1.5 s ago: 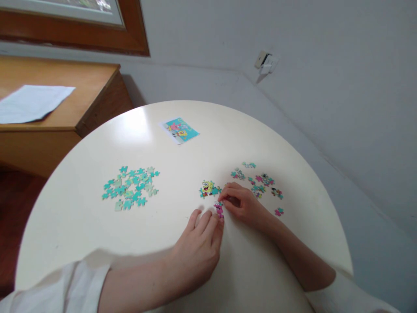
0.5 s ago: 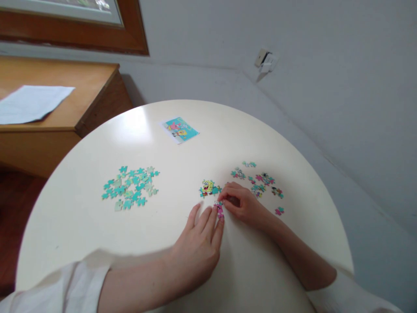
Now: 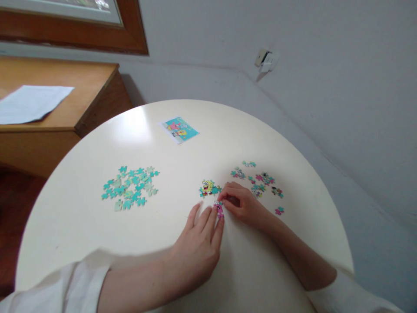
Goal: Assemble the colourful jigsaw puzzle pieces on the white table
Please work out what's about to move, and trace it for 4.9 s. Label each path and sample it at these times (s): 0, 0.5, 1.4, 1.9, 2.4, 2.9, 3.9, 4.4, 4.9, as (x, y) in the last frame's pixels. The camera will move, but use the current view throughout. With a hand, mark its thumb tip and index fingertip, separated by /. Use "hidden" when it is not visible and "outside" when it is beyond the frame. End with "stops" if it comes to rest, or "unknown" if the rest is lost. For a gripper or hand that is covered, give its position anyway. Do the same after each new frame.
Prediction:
left hand: (216, 240)/(223, 218) (216, 240)/(222, 217) (216, 240)/(222, 218) (216, 239)/(222, 217) (216, 241)/(224, 219) (218, 243)/(224, 220) (221, 242)/(226, 217) (220, 240)/(225, 218) (220, 241)/(228, 225)
right hand: (225, 200)/(220, 204) (225, 200)/(221, 204) (225, 200)/(220, 204) (226, 200)/(221, 205) (225, 200)/(220, 205) (236, 193)/(232, 197) (271, 174)/(265, 175) (253, 181)/(251, 180) (254, 183)/(250, 182)

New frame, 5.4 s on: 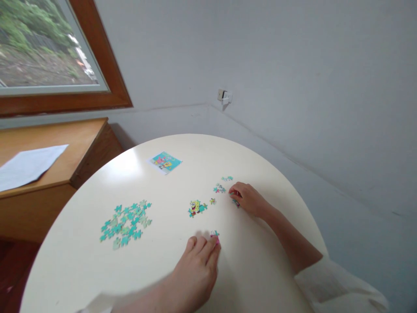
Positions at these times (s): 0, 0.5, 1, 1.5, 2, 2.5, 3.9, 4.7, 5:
pink and teal puzzle piece: (233, 193) (222, 203) (211, 225) (213, 228) (213, 226) (212, 224) (213, 223) (209, 225) (208, 225)
left hand: (215, 262)/(220, 245) (214, 261)/(219, 244) (214, 260)/(220, 243) (214, 260)/(219, 243) (213, 261)/(219, 244) (213, 260)/(219, 243) (209, 252)/(216, 235) (209, 248)/(215, 233) (210, 250)/(217, 244)
right hand: (233, 195)/(229, 197) (220, 202)/(218, 201) (210, 223)/(212, 223) (212, 225)/(212, 226) (211, 225)/(213, 225) (211, 225)/(213, 225) (211, 221)/(221, 215) stops

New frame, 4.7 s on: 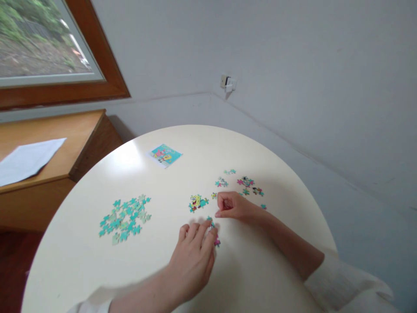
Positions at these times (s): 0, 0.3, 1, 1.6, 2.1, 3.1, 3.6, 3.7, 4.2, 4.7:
pink joined puzzle section: (216, 237) (215, 238) (213, 233) (210, 233) (202, 228) hidden hidden hidden hidden hidden
pink and teal puzzle piece: (210, 221) (209, 221) (209, 220) (206, 221) (200, 220) (181, 212) hidden hidden hidden hidden
left hand: (210, 244)/(217, 229) (211, 247)/(218, 241) (214, 250)/(221, 238) (219, 250)/(220, 237) (208, 244)/(214, 234) (182, 231)/(192, 224) (178, 223)/(186, 217) (181, 223)/(188, 217) (194, 228)/(195, 212) (195, 228)/(195, 211)
right hand: (214, 217)/(223, 211) (214, 218)/(223, 211) (214, 217)/(223, 211) (214, 218)/(223, 211) (214, 217)/(223, 211) (214, 214)/(225, 209) (252, 175)/(249, 173) (249, 177)/(247, 174) (247, 180)/(248, 175) (246, 180)/(246, 178)

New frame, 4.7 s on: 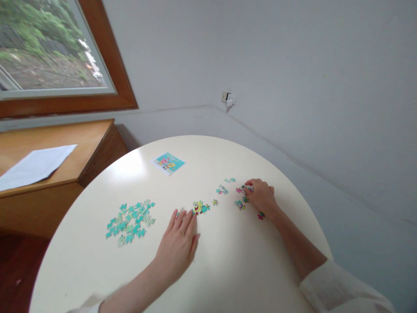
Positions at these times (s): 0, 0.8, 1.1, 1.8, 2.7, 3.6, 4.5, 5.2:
left hand: (197, 233)/(197, 217) (198, 233)/(198, 217) (197, 233)/(197, 217) (195, 233)/(200, 220) (195, 235)/(202, 226) stops
right hand: (246, 188)/(246, 186) (246, 188)/(242, 186) (246, 187)/(242, 185) (243, 188)/(241, 186) (258, 181)/(252, 181) (251, 190)/(250, 188) (261, 204)/(255, 195) (260, 201)/(258, 196)

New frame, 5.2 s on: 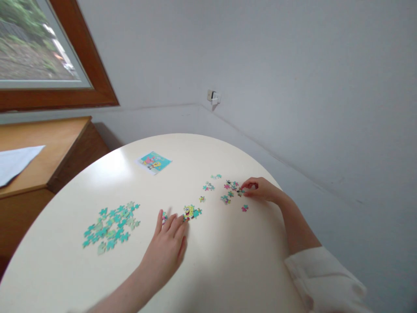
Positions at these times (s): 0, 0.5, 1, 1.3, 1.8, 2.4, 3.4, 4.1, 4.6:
right hand: (244, 194)/(242, 190) (241, 189)/(239, 184) (230, 195)/(229, 192) (229, 194)/(228, 192) (228, 203)/(224, 197) (227, 201)/(223, 196) (227, 199)/(223, 198) stops

